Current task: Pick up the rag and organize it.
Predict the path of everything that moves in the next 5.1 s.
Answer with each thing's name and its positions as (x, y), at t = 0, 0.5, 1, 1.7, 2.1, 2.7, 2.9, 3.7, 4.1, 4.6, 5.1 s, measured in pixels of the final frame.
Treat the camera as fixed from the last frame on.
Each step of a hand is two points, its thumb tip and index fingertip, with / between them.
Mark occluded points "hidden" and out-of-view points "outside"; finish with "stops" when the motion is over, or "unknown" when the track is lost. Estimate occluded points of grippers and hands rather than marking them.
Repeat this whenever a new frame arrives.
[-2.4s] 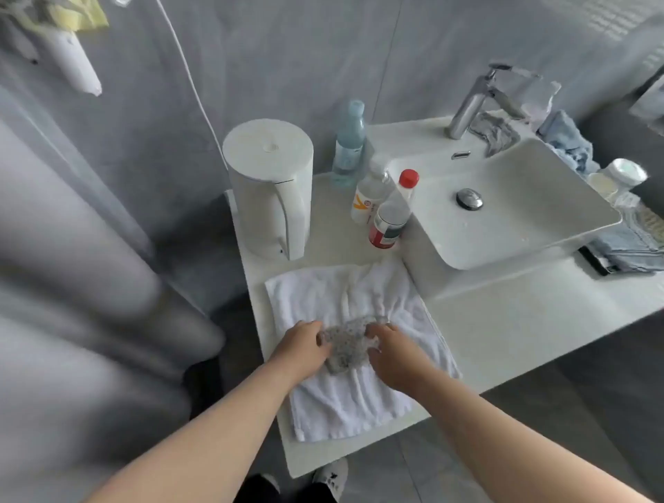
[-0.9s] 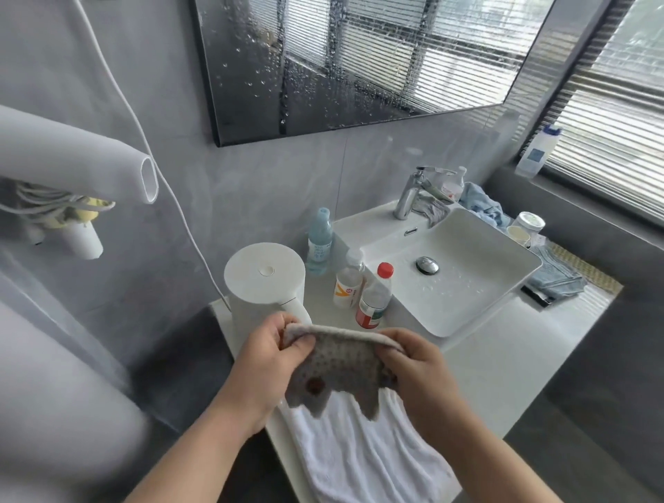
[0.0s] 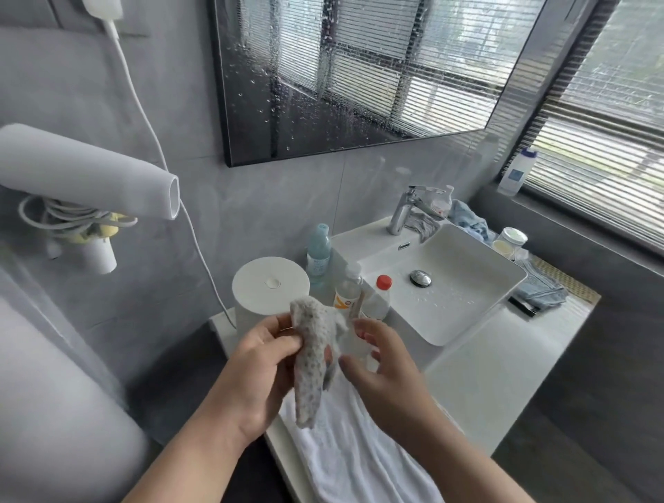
gray speckled rag: (313, 353) (315, 351) (308, 355) (373, 342) (351, 357) (334, 333) (327, 328) (364, 311) (365, 345) (368, 291) (378, 264)
left hand: (299, 337)/(314, 319) (293, 336)/(333, 302) (303, 312)/(303, 313) (369, 366)/(367, 326) (345, 322)/(352, 317) (323, 263)/(329, 288) (298, 244)/(317, 262) (244, 290)/(318, 296) (304, 308)/(308, 304) (295, 240)/(292, 245) (293, 231)/(292, 218)
right hand: (339, 359)/(345, 324) (339, 327)/(325, 335) (336, 349)/(338, 346) (366, 279)/(348, 300) (369, 331)/(342, 310) (346, 360)/(351, 359) (348, 321)/(368, 313) (436, 276)/(450, 275) (442, 297)/(448, 296) (460, 280)/(450, 279) (465, 245)/(460, 239)

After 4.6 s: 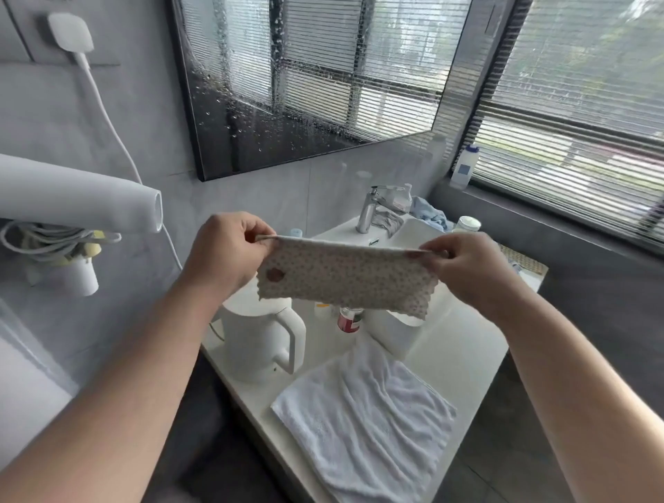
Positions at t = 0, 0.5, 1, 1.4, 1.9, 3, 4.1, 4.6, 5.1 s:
gray speckled rag: (348, 275) (353, 251) (347, 243) (341, 261) (338, 293) (328, 290) (361, 345) (367, 286) (340, 241)
left hand: (277, 238)/(275, 242) (274, 231)/(272, 219) (268, 208)/(278, 213) (284, 218)/(283, 221) (322, 251)/(354, 238) (293, 296)/(298, 279) (346, 315)/(347, 296) (306, 253)/(318, 242) (267, 205)/(274, 193)
right hand: (423, 256)/(415, 257) (423, 225)/(419, 221) (422, 221)/(418, 222) (391, 228)/(390, 247) (343, 239)/(330, 241) (352, 303)/(341, 287) (351, 312)/(330, 321) (361, 268)/(338, 260) (339, 187)/(330, 197)

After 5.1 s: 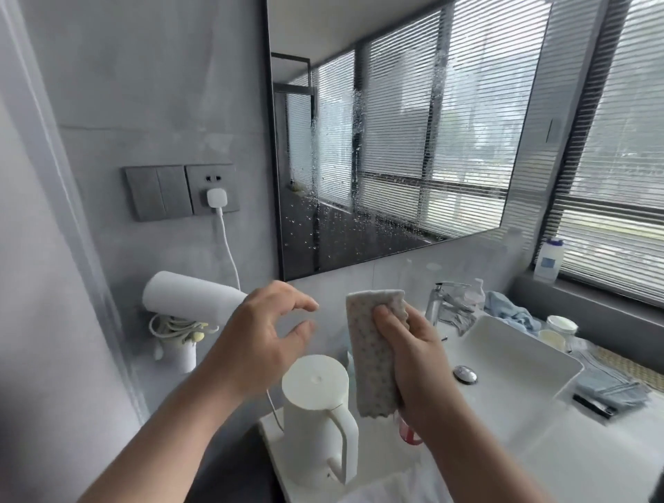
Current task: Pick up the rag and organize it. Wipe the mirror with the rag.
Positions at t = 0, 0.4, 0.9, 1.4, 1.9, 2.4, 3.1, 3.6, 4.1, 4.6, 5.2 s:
gray speckled rag: (372, 351) (326, 271) (291, 191) (295, 101) outside outside outside outside outside (276, 20) outside
left hand: (314, 320)/(322, 310) (271, 210)/(281, 209) (243, 136)/(243, 100) (263, 71)/outside (266, 32)/outside (270, 30)/outside stops
right hand: (372, 306)/(365, 313) (330, 239)/(326, 248) (300, 165)/(296, 174) (305, 70)/(298, 85) outside outside outside outside outside (281, 25)/(271, 7) outside

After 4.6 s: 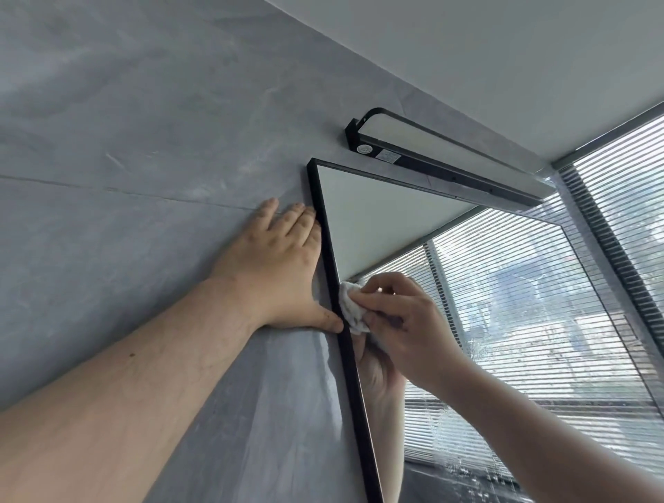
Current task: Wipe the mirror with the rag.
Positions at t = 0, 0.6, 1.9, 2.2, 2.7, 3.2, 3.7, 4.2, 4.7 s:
gray speckled rag: (355, 307) (341, 234) (368, 371) (370, 388) (353, 288) (380, 267) (376, 269) (436, 282) (371, 371)
left hand: (352, 322)/(318, 212) (352, 321)/(321, 211) (354, 344)/(319, 241) (356, 342)/(318, 240) (355, 339)/(320, 238) (357, 343)/(319, 241) (355, 342)/(320, 241) (358, 345)/(321, 242) (358, 347)/(319, 245)
right hand: (364, 311)/(346, 293) (348, 237)/(338, 220) (369, 377)/(365, 347) (375, 390)/(370, 350) (353, 287)/(347, 269) (387, 265)/(369, 270) (388, 271)/(367, 269) (445, 289)/(424, 290) (376, 381)/(362, 345)

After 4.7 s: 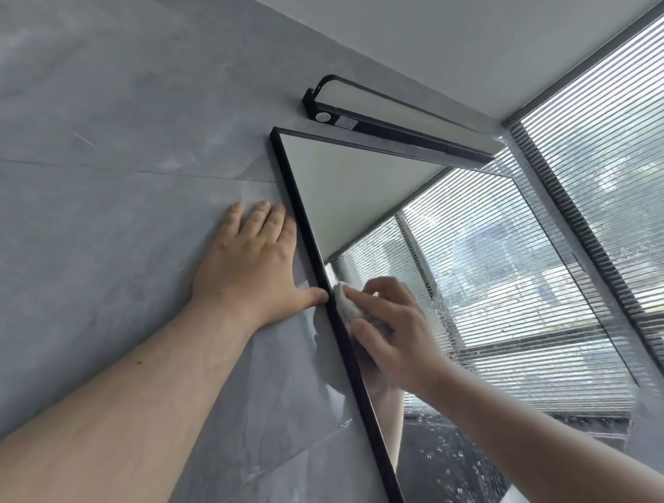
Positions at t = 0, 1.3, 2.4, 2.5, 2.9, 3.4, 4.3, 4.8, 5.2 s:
gray speckled rag: (350, 306) (392, 272) (419, 256) (409, 258) (355, 310) (345, 311) (427, 311) (406, 332) (400, 431)
left hand: (336, 287)/(291, 205) (345, 311)/(305, 222) (346, 311)/(304, 222) (347, 311)/(304, 221) (344, 312)/(305, 231) (341, 312)/(307, 234) (342, 317)/(303, 240) (344, 314)/(305, 240) (337, 325)/(308, 261)
right hand: (355, 313)/(340, 287) (394, 271)/(380, 271) (423, 255)/(405, 257) (413, 256)/(399, 260) (358, 307)/(353, 286) (350, 311)/(344, 289) (433, 304)/(417, 303) (413, 328)/(402, 320) (418, 431)/(394, 411)

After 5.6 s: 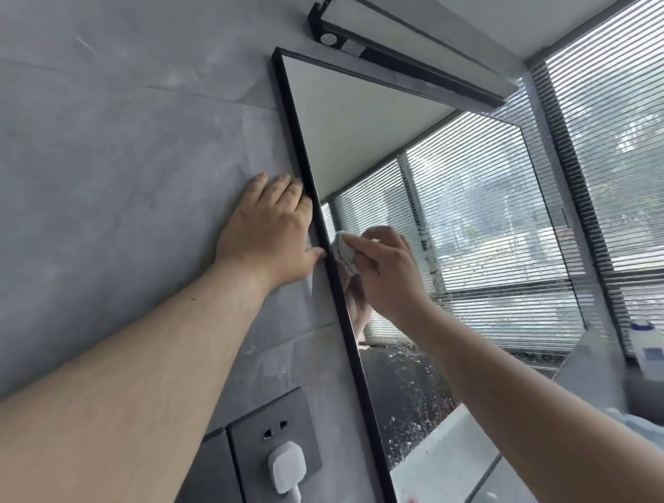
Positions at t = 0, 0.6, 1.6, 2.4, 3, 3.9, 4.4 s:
gray speckled rag: (345, 252) (356, 315) (380, 330) (358, 313) (415, 271) (424, 236) (349, 293)
left hand: (326, 249)/(305, 190) (327, 247)/(306, 190) (341, 284)/(306, 194) stops
right hand: (362, 253)/(343, 237) (369, 317)/(352, 298) (387, 334)/(378, 310) (363, 317)/(358, 307) (420, 263)/(413, 264) (429, 235)/(417, 235) (360, 299)/(349, 276)

